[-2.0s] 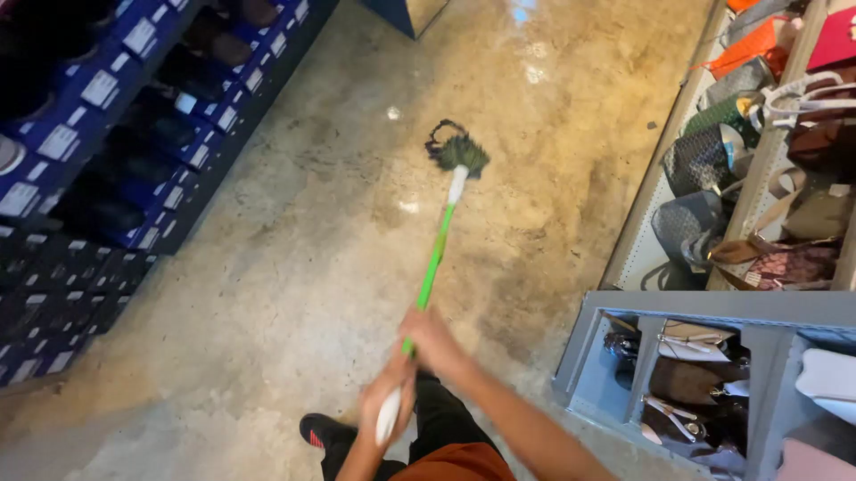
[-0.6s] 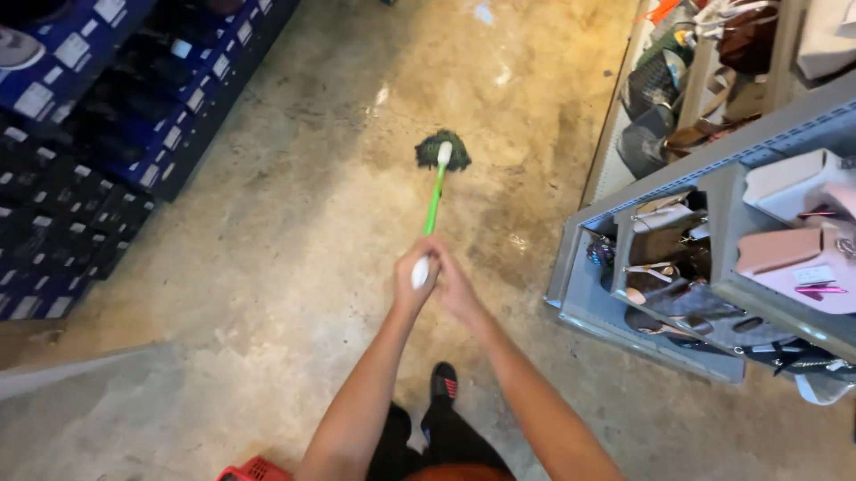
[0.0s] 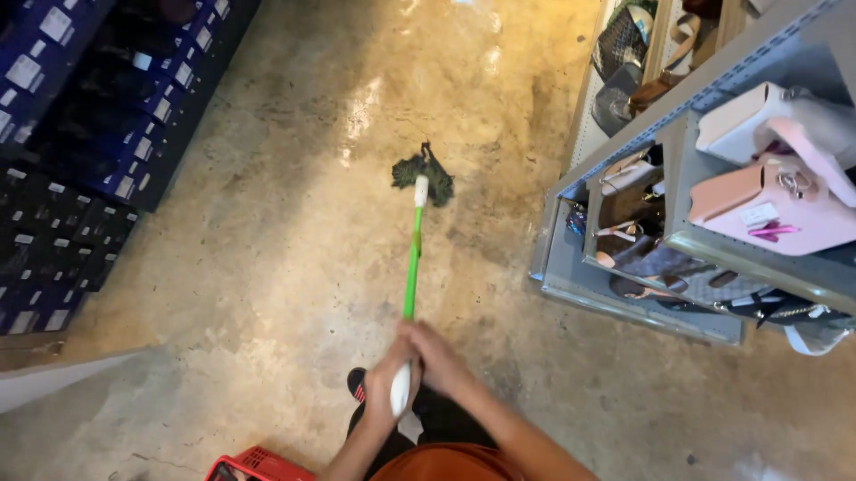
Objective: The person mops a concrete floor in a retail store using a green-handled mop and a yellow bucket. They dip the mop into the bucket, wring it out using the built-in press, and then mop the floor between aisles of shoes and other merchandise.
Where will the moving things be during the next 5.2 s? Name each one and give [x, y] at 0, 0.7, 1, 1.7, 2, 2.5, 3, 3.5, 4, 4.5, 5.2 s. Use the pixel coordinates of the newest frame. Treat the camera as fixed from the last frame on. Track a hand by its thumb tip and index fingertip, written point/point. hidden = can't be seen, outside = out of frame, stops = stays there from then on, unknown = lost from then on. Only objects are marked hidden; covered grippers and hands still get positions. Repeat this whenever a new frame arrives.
green-handled string mop: [413, 265] [505, 270] [483, 253] [549, 285] [487, 269] [296, 265] [229, 267] [243, 340] outside outside outside
left hand: [415, 353]/[415, 349] [528, 387]/[527, 368] [480, 311]/[484, 304] [550, 317]/[558, 315] [506, 292]/[510, 290] [350, 259]/[341, 257] [274, 241]/[257, 231] [260, 306]/[245, 305] outside outside outside
right hand: [403, 352]/[399, 329] [510, 407]/[513, 397] [466, 355]/[476, 352] [645, 389]/[646, 392] [600, 348]/[604, 348] [348, 303]/[355, 303] [232, 288]/[225, 274] [242, 385]/[225, 384] outside outside outside

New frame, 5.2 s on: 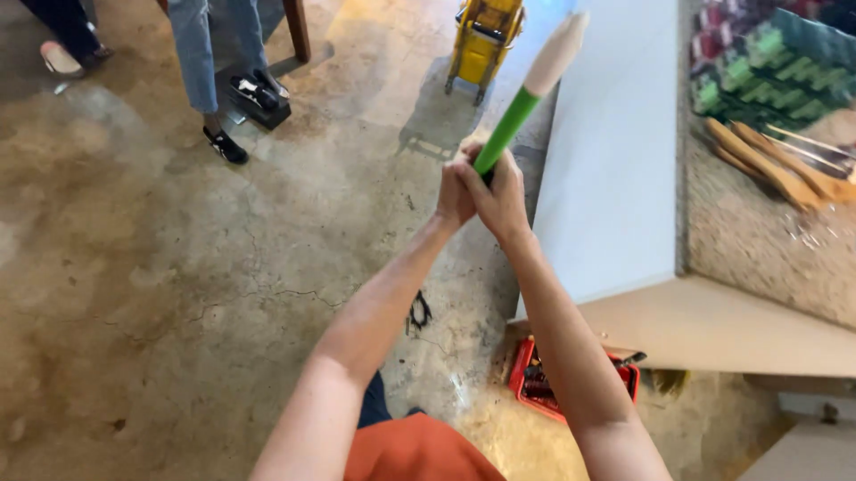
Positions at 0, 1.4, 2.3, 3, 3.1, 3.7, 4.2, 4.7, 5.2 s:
green-handled string mop: [479, 174] outside outside outside outside outside outside outside outside
left hand: [492, 169]/[488, 167] outside outside outside outside outside outside outside outside
right hand: [462, 164]/[471, 151] outside outside outside outside outside outside outside outside

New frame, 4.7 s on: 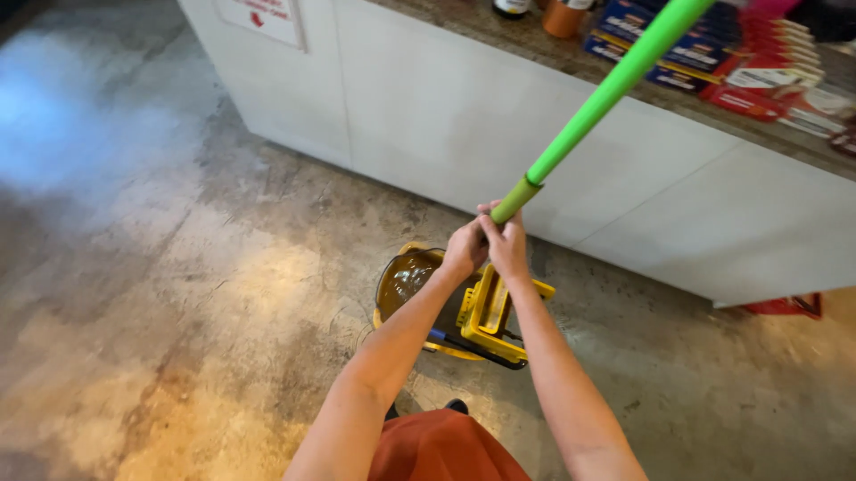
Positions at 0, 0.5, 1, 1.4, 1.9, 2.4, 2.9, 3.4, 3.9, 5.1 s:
green-handled string mop: [508, 207] [487, 237] [517, 226] [534, 210] [480, 268] [552, 208] [489, 266] [568, 213] [500, 259] [506, 266]
left hand: [493, 236]/[494, 221] [490, 241]/[488, 228] [514, 234]/[508, 227] [534, 223]/[526, 215] [483, 265]/[487, 256] [555, 221]/[540, 183] [489, 267]/[488, 254] [554, 226]/[562, 175] [502, 266]/[503, 247] [500, 274]/[499, 248]
right hand: [484, 217]/[495, 206] [480, 234]/[483, 224] [514, 222]/[519, 212] [531, 205]/[538, 189] [475, 267]/[476, 257] [551, 193]/[558, 178] [489, 261]/[494, 249] [567, 208]/[579, 189] [500, 261]/[504, 240] [497, 265]/[511, 252]

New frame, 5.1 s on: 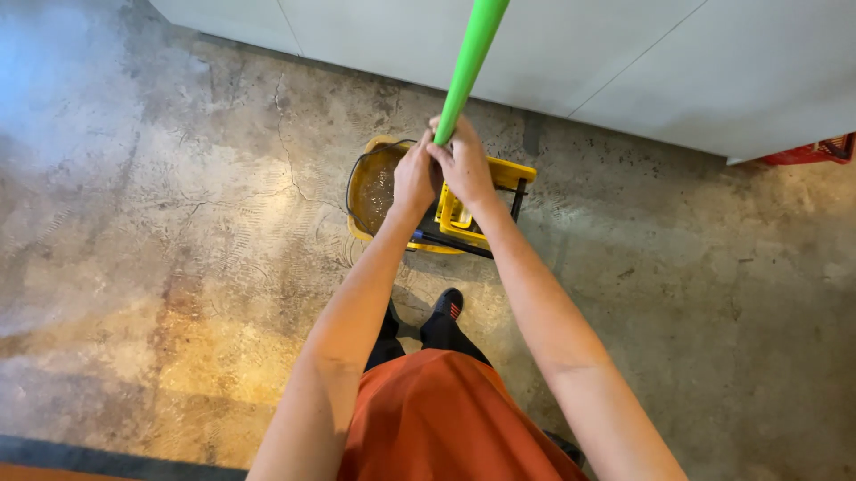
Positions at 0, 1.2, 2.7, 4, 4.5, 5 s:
green-handled string mop: [439, 144] [435, 158] [452, 92] [423, 133] [475, 74] [424, 69]
left hand: [437, 155]/[430, 122] [437, 159]/[434, 141] [446, 114]/[442, 62] [441, 167]/[415, 135] [476, 110]/[460, 87] [444, 143]/[427, 113]
right hand: [425, 144]/[438, 126] [431, 159]/[434, 138] [441, 80]/[451, 55] [406, 97]/[431, 86] [433, 161]/[434, 129] [412, 122]/[424, 106]

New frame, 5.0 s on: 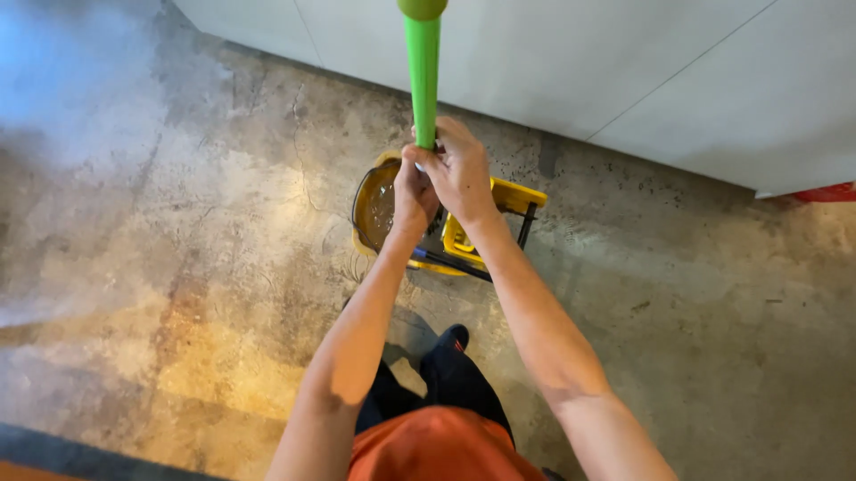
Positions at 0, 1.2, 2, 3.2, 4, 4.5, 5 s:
green-handled string mop: [424, 94] [413, 174] [407, 147] [490, 112] [727, 172] [539, 126] [533, 148]
black wringer lever with blue grip: [455, 263] [455, 263] [463, 264] [507, 269] [516, 273] [519, 265] [495, 268]
left hand: [444, 168]/[427, 137] [418, 197]/[415, 189] [420, 189]/[417, 190] [496, 171]/[487, 168] outside/[781, 145] [532, 190]/[521, 190] [529, 209]/[509, 185]
right hand: [406, 148]/[420, 132] [393, 178]/[402, 165] [429, 231]/[430, 227] [491, 260]/[500, 260] [493, 261]/[501, 263] [491, 249]/[496, 256] [478, 224]/[500, 203]

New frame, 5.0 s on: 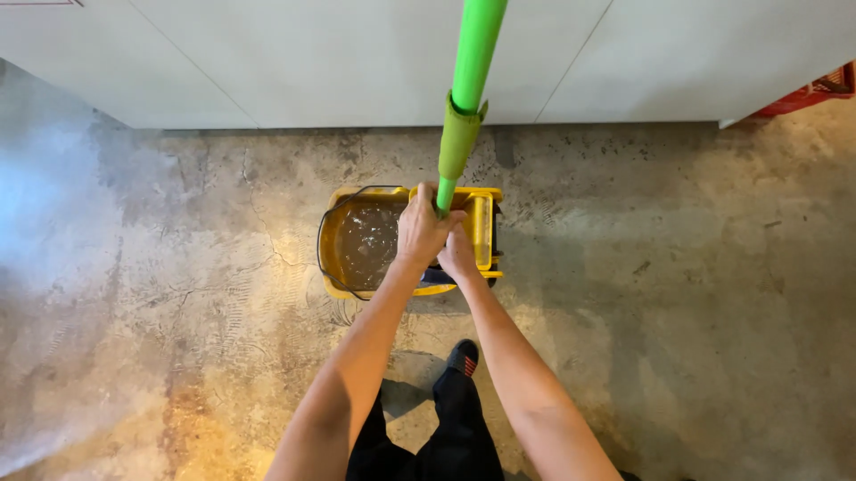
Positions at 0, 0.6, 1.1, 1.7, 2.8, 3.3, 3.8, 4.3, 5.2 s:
green-handled string mop: [455, 150] [433, 139] [436, 154] [438, 147] [453, 183] [465, 157] [463, 128] [455, 144] [515, 146]
left hand: [465, 213]/[439, 194] [452, 171]/[419, 150] [464, 173]/[453, 170] [462, 154]/[432, 133] [478, 225]/[477, 199] [482, 207]/[474, 132] [478, 169]/[462, 134] [472, 154]/[464, 154] [502, 176]/[504, 166]
right hand: [429, 240]/[444, 212] [447, 193]/[431, 187] [427, 221]/[436, 191] [443, 190]/[449, 175] [416, 242]/[390, 210] [412, 171]/[434, 174] [411, 123]/[442, 148] [399, 146]/[426, 150] [478, 110]/[490, 157]

